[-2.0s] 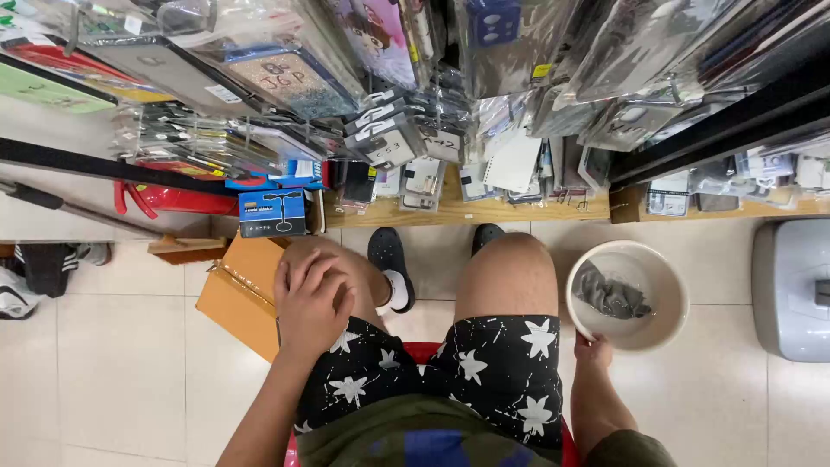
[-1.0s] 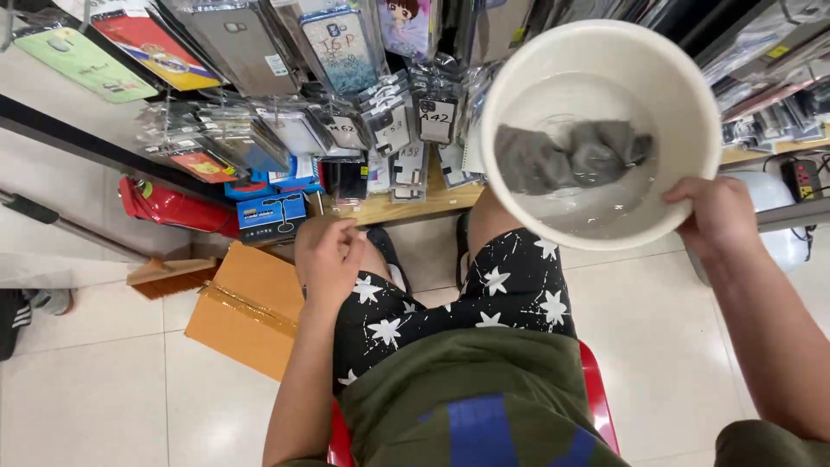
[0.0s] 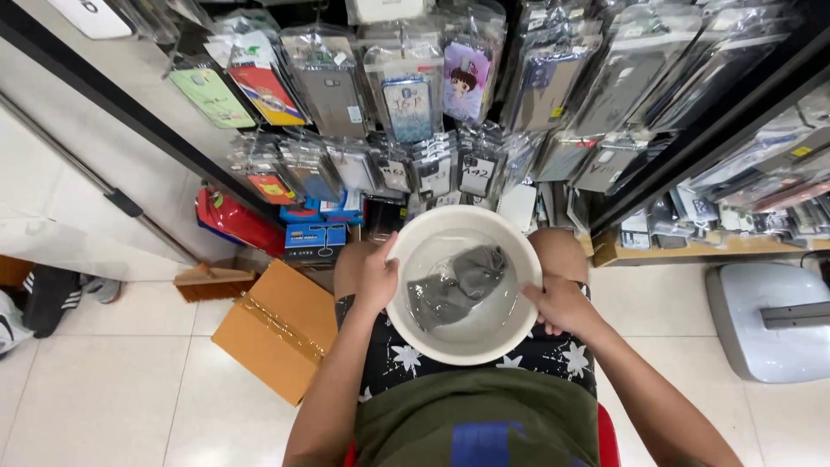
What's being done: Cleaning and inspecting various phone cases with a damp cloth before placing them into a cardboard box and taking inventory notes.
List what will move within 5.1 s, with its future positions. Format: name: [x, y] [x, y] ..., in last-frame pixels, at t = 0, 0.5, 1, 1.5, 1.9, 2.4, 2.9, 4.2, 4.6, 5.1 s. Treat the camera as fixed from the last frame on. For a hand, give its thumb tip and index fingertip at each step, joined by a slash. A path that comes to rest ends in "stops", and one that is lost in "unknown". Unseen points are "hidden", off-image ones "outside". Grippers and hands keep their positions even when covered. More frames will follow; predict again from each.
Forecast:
gray cleaning cloth: [456, 285] [444, 298] [453, 290] [458, 271] [456, 274] [450, 270] [454, 263] [452, 273] [458, 269] [461, 273]
left hand: [393, 263]/[396, 232] [403, 261]/[403, 232] [443, 306]/[437, 282] [452, 259]/[457, 263] [451, 254]/[463, 273] [443, 264]/[433, 262] [445, 248]/[440, 251] [435, 277]/[428, 260] [444, 241]/[439, 262] [450, 234]/[462, 250]
right hand: [521, 292]/[531, 306] [465, 268]/[460, 259] [470, 247]/[470, 242] [459, 240]/[455, 258] [453, 243]/[447, 260] [455, 278]/[466, 272] [463, 239]/[460, 253] [462, 274]/[463, 258] [466, 247]/[468, 256] [462, 238]/[458, 254]

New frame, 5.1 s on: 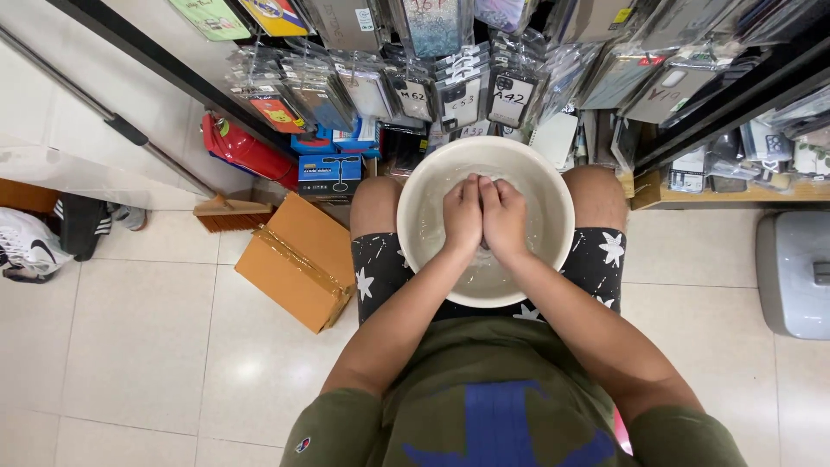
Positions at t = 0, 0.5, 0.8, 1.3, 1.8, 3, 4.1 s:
gray cleaning cloth: [482, 223] [479, 219] [477, 209] [479, 225] [483, 219] [483, 187] [496, 213]
left hand: [473, 175]/[486, 193] [469, 183]/[480, 203] [471, 179]/[462, 187] [455, 220]/[443, 211] [474, 191]/[482, 196] [516, 228]/[468, 160] [461, 222]/[482, 177]
right hand: [487, 179]/[482, 198] [485, 193]/[474, 208] [481, 197]/[492, 199] [495, 212]/[511, 206] [491, 167]/[484, 185] [480, 129]/[488, 157] [491, 215]/[480, 206]

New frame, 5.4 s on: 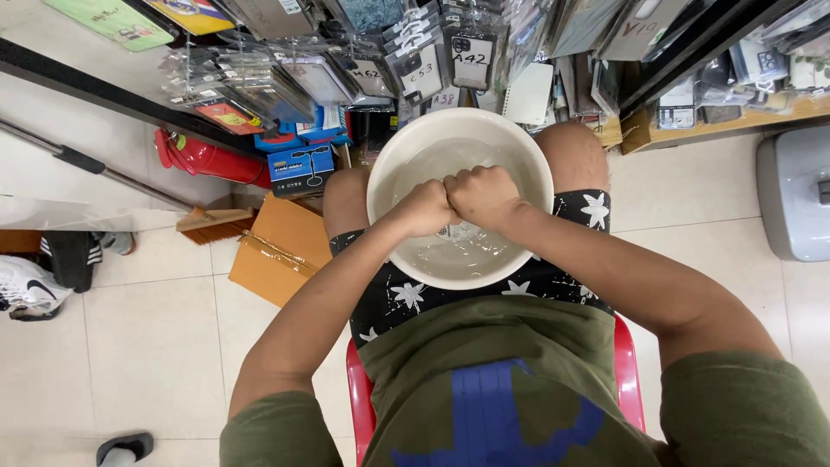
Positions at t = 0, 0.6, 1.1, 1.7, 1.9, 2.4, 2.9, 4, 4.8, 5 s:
gray cleaning cloth: [450, 214] [460, 187] [452, 200] [444, 213] [447, 213] [447, 205] [447, 195] [436, 182] [395, 336] [409, 326]
left hand: [462, 220]/[453, 213] [441, 199]/[453, 167] [450, 205]/[446, 212] [439, 215]/[438, 219] [445, 220]/[444, 228] [457, 240]/[456, 234] [430, 189]/[425, 175] [422, 179]/[422, 168] [396, 295]/[402, 281] [410, 283]/[417, 275]
right hand: [458, 191]/[462, 192] [450, 203]/[452, 203] [445, 255]/[464, 250] [452, 200]/[453, 200] [454, 199]/[457, 202] [447, 195]/[454, 201] [453, 210]/[453, 181] [446, 198]/[451, 154] [481, 193]/[476, 185] [493, 114]/[505, 82]

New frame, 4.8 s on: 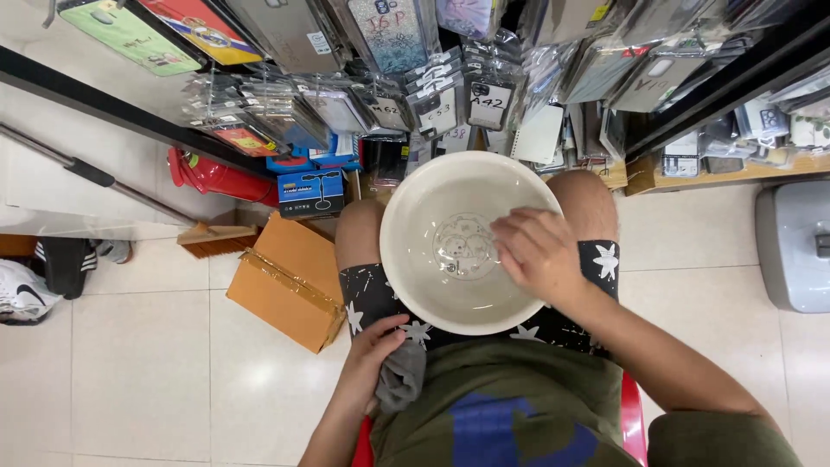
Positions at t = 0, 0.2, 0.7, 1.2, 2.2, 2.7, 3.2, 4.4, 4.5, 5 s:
white plastic basin: [472, 243] [471, 242] [471, 244] [522, 214] [643, 247] [599, 262] [611, 231] hidden hidden hidden
gray cleaning cloth: [401, 375] [415, 367] [426, 350] [429, 329] [429, 241] [432, 238] [438, 225] [462, 202] [461, 201] [467, 207]
orange-brown cardboard box: [287, 282] [287, 282] [287, 282] [287, 282] [287, 282] [287, 282] [287, 282] [292, 272] [284, 276] [273, 304]
left hand: [404, 333]/[410, 318] [419, 322]/[426, 313] [416, 302]/[426, 292] [421, 265]/[434, 262] [421, 207]/[435, 201] [421, 217]/[430, 215] [443, 240]/[418, 237] [329, 276]/[329, 284] [322, 282]/[321, 286] [320, 304]/[311, 293]
right hand: [497, 238]/[492, 229] [510, 159]/[523, 128] [491, 176]/[504, 179] [585, 144]/[593, 145] [666, 290]/[678, 293] [608, 299]/[621, 304] [659, 228]/[669, 231] [465, 168]/[462, 167] [464, 167]/[461, 167] [471, 173]/[466, 171]

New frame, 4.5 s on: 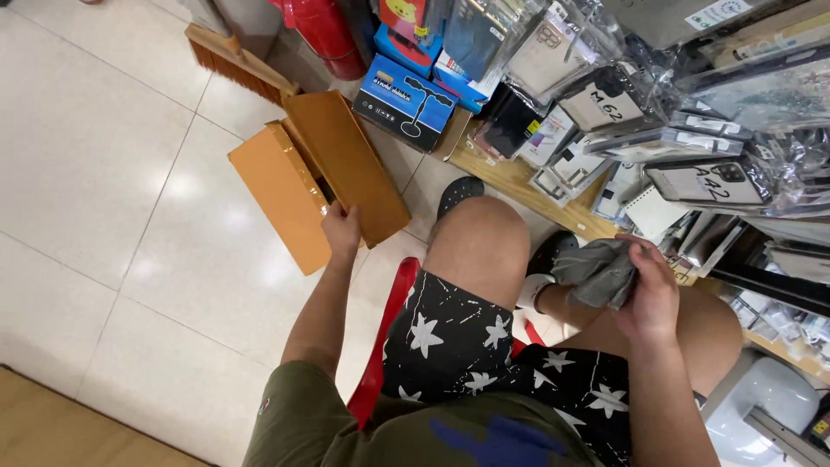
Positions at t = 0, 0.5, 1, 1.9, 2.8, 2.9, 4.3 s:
gray cleaning cloth: [597, 272] [597, 282] [586, 265] [580, 276] stops
orange-brown cardboard box: [318, 180] [285, 199] [287, 195] [259, 215] [314, 211] [317, 214] [272, 192]
left hand: [355, 211]/[351, 214] [336, 227]/[330, 207] [333, 245]/[322, 204] [319, 249]/[315, 246] [360, 237]/[348, 238] [356, 239]/[336, 231] [211, 145]/[170, 130]
right hand: [634, 248]/[622, 237] [634, 257]/[625, 246] [619, 241]/[610, 231] [606, 253]/[595, 243] [596, 256]/[585, 246] stops

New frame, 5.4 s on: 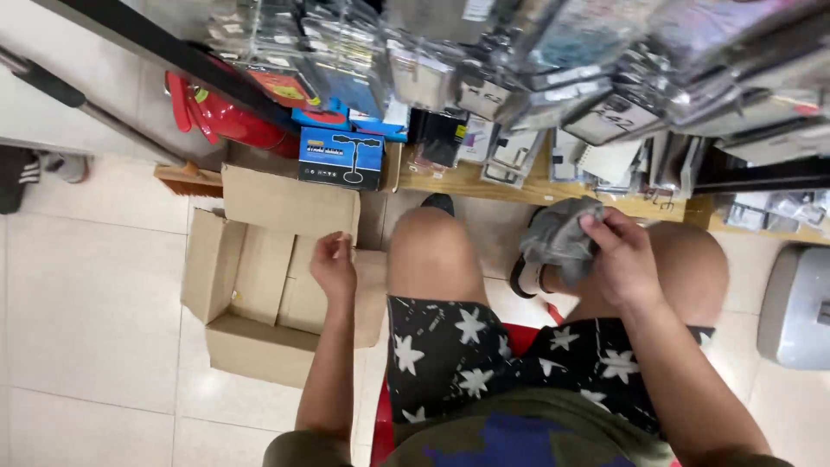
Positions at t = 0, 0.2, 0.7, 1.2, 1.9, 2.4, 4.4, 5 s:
gray cleaning cloth: [562, 239] [565, 263] [578, 351] [553, 330] [568, 275] [573, 310] [780, 286] [575, 280]
left hand: [349, 239]/[341, 235] [421, 270]/[418, 252] [563, 314]/[569, 318] [530, 291]/[535, 315] [597, 324]/[595, 313] [482, 292]/[496, 291] [554, 253]/[518, 193] [497, 281]/[492, 264]
right hand: [581, 218]/[582, 214] [588, 245]/[575, 243] [606, 331]/[609, 360] [562, 332]/[568, 320] [596, 311]/[586, 303] [696, 280]/[692, 279] unknown

